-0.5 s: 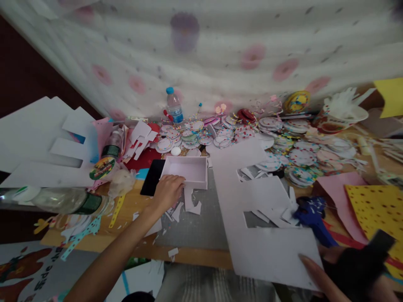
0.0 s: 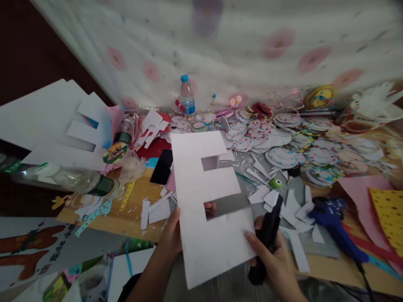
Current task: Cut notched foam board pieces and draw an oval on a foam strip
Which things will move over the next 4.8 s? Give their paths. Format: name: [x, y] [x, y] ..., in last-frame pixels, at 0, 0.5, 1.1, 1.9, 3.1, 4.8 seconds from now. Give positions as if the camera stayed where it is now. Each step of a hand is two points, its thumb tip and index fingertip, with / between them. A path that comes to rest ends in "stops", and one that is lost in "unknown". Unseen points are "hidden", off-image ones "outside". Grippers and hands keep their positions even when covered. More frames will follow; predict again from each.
E-shaped white foam board piece: [208, 204] [146, 192] [207, 214] [208, 206] [211, 216] [212, 216]
black utility knife: [267, 239] [285, 235] [301, 239] [285, 206] [258, 256] hidden
left hand: [179, 205]/[210, 207] [124, 251]/[159, 226] [198, 247]/[197, 224] [196, 221]/[194, 216] [205, 235]/[217, 232] [208, 233]/[218, 235]
right hand: [247, 231]/[256, 229] [268, 226]/[272, 223] [292, 224]/[288, 224] [260, 204]/[274, 201] [255, 268]/[249, 242] unknown

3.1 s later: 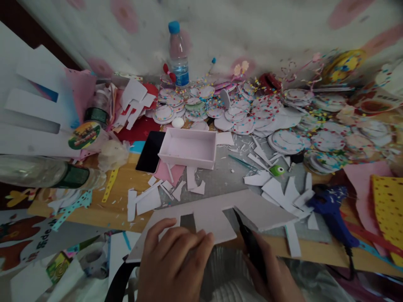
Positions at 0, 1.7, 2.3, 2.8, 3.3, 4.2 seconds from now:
E-shaped white foam board piece: [207, 218] [207, 216] [213, 207] [181, 185] [202, 195] [211, 200]
black utility knife: [252, 245] hidden [258, 240] [308, 245] [261, 238] [245, 229]
left hand: [199, 244]/[214, 239] [203, 239]/[215, 240] [199, 217]/[212, 221] [142, 177]/[136, 172] [177, 186]/[180, 186] [197, 208]/[197, 203]

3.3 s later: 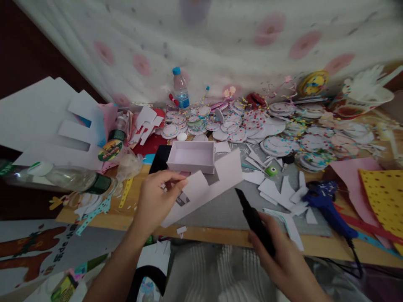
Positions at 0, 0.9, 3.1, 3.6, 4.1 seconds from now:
E-shaped white foam board piece: [203, 186] [210, 190] [205, 205] [206, 204] [204, 198]
black utility knife: [256, 224] [244, 221] hidden [235, 235] [227, 223]
left hand: [184, 180]/[185, 180] [199, 196]/[199, 193] [202, 217]/[209, 215] [204, 217]/[209, 216] [199, 200]/[202, 205]
right hand: [253, 231]/[250, 216] [236, 225]/[241, 229] unknown

